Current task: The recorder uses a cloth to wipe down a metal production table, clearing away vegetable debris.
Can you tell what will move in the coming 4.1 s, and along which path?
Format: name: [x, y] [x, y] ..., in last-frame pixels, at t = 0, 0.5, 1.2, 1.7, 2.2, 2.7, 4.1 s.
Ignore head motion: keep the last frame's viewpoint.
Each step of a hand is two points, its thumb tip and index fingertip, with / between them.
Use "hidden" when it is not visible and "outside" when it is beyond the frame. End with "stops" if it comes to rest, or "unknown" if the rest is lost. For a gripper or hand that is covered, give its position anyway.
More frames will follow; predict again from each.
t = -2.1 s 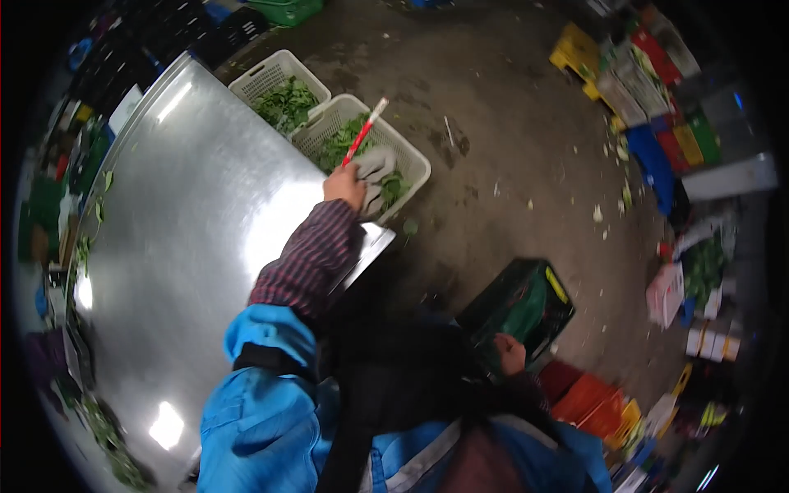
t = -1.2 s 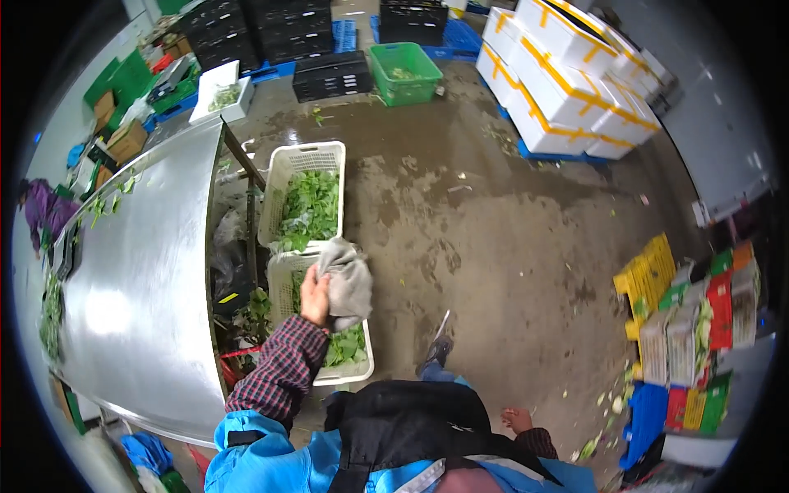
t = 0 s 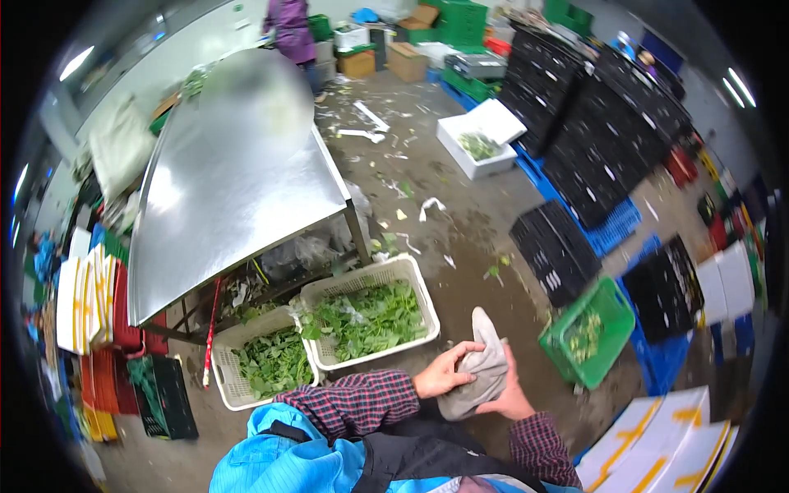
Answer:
grey-beige cloth: [478, 370] [514, 225] [415, 108] [405, 75] [316, 48] [247, 62] [235, 86]
left hand: [476, 379]/[485, 348] [459, 216]/[454, 202] [398, 147]/[393, 149] [354, 82]/[352, 83] [308, 76]/[305, 77] [281, 77]/[279, 80] [282, 75]/[279, 78]
right hand: [475, 409]/[506, 348] [531, 219]/[526, 212] [421, 103]/[414, 104] [405, 70]/[400, 72] [317, 46]/[309, 46] [246, 61]/[239, 64] [237, 84]/[229, 88]

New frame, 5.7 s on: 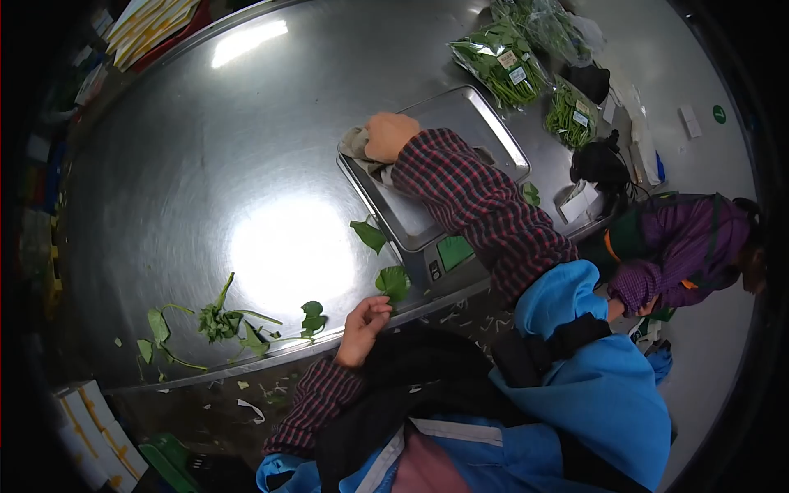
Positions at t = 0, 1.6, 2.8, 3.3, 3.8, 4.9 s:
grey-beige cloth: [362, 148] [483, 241] [391, 250] [399, 235] [407, 227] [149, 337]
digital weighing scale: [438, 179] [443, 169] [454, 102] [437, 105] [429, 112] [429, 112]
green leaf scraps: [221, 323] [221, 323] [221, 323] [221, 323] [221, 323] [126, 354]
left hand: [387, 318]/[387, 302] [403, 283]/[395, 278] [415, 122]/[410, 144] [404, 125]/[396, 151] [470, 247]/[469, 222] [246, 448]/[242, 443]
right hand: [374, 147]/[372, 136] [496, 230]/[465, 207] [401, 240]/[389, 214] [406, 252]/[407, 213] [427, 243]/[429, 209] [156, 344]/[142, 315]

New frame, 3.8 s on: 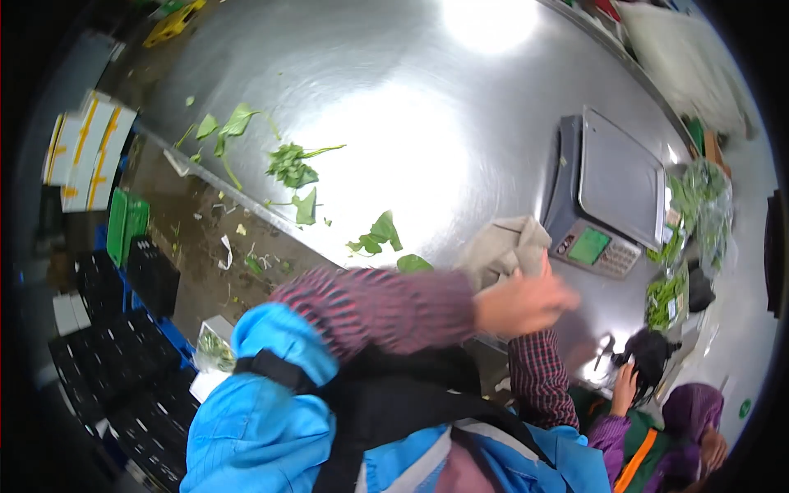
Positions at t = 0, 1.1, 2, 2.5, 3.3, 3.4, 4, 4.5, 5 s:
grey-beige cloth: [505, 250] [235, 119] [154, 104] [229, 103] [255, 82] [225, 85] [175, 67] [156, 111] [256, 81]
green leaf scraps: [290, 166] [179, 117] [206, 83] [206, 83] [200, 95] [170, 107] [146, 123] [127, 117] hidden
left hand: [547, 311]/[564, 293] [198, 274]/[198, 268] [148, 187]/[152, 183] [155, 147]/[160, 148] [158, 145]/[159, 149] [160, 147]/[160, 150] [145, 139]/[147, 131] [134, 149]/[135, 144] [152, 124]/[153, 119]
right hand: [507, 276]/[532, 255] [218, 132]/[231, 102] [151, 99]/[154, 87] [181, 108]/[210, 79] [224, 86]/[242, 64] [200, 89]/[215, 66] [153, 58]/[163, 47] [148, 119]/[151, 101] [236, 55]/[249, 49]

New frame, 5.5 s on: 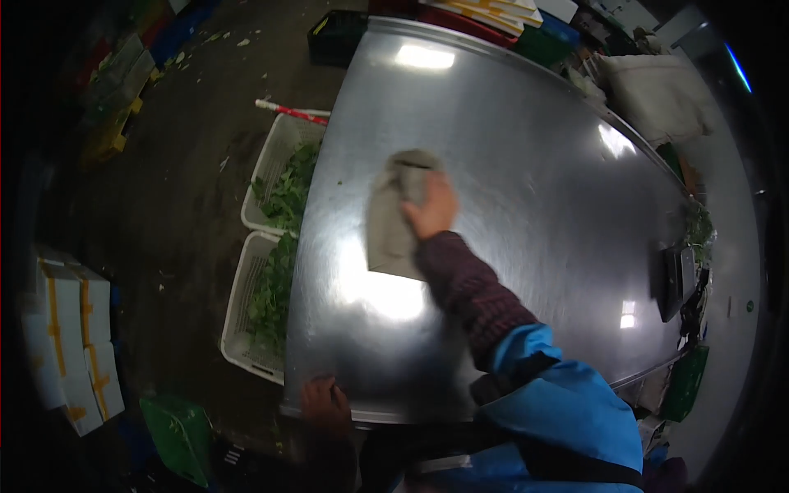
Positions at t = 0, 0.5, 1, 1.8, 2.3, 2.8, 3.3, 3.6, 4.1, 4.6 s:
grey-beige cloth: [401, 212] [353, 151] [451, 77] [376, 190] [355, 383] [579, 322] stops
left hand: [336, 390]/[332, 382] [336, 398]/[332, 390] [335, 401]/[334, 393] [350, 380]/[346, 369] [384, 475]/[392, 464] outside outside [583, 483]/[583, 478] [594, 468]/[594, 465] [601, 470]/[601, 464]
right hand: [407, 208]/[431, 178] [422, 126]/[411, 110] [439, 101]/[455, 90] [393, 254]/[392, 237] [440, 381]/[416, 374] [548, 465]/[555, 450] outside [574, 486]/[575, 478] [594, 476]/[593, 468] [598, 474]/[597, 465]

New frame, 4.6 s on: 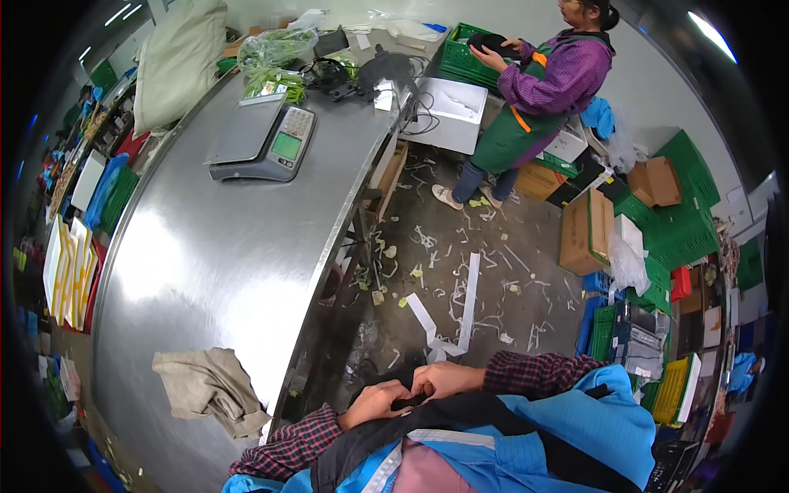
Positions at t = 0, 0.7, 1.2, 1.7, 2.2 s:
left hand: [410, 411]/[408, 399] [356, 402]/[348, 388] [376, 469]/[374, 465] [428, 487]/[425, 484] outside
right hand: [424, 408]/[415, 395] [436, 355]/[427, 354] [435, 334]/[416, 330] [381, 423]/[364, 422] outside

